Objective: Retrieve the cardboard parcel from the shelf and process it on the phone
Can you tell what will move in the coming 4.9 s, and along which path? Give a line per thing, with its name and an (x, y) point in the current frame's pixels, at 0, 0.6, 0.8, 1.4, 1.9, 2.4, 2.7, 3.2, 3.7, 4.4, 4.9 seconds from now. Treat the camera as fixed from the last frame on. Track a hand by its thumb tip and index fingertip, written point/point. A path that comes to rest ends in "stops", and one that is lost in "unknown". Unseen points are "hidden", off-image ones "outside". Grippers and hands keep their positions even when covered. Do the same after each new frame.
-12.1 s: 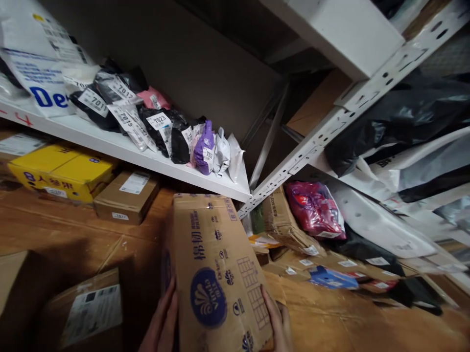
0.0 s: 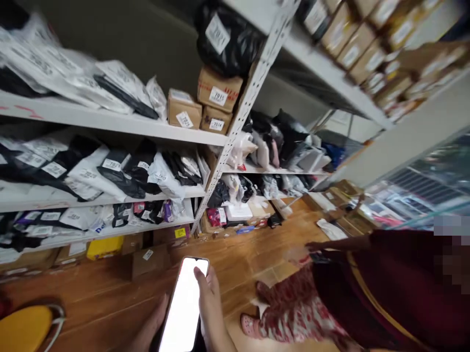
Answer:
smartphone: (184, 308) outside hidden hidden hidden hidden hidden hidden hidden hidden hidden
left hand: (169, 290)/(184, 284) outside unknown

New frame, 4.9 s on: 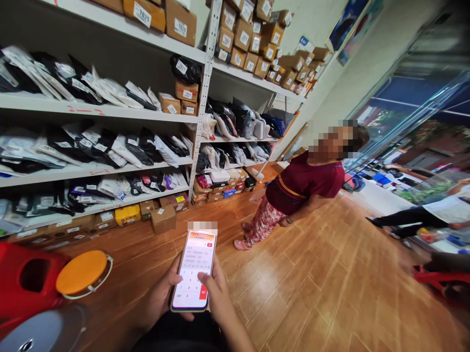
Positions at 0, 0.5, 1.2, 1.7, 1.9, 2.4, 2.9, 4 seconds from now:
smartphone: (195, 268) (201, 276) (194, 275) (197, 276) (196, 272) (194, 268) (192, 264) (196, 262)
left hand: (185, 272)/(188, 248) (191, 287)/(188, 254) (184, 277)/(186, 251) (186, 278)/(188, 254) (185, 273)/(186, 254) (184, 269)/(186, 248) (182, 266)/(183, 247) (188, 263)/(187, 246)
right hand: (199, 273)/(200, 251) (199, 254)/(210, 247) (207, 283)/(201, 256) (221, 251)/(204, 253) (215, 254)/(204, 250) (209, 252)/(200, 247) (200, 256)/(195, 250) (202, 251)/(198, 249)

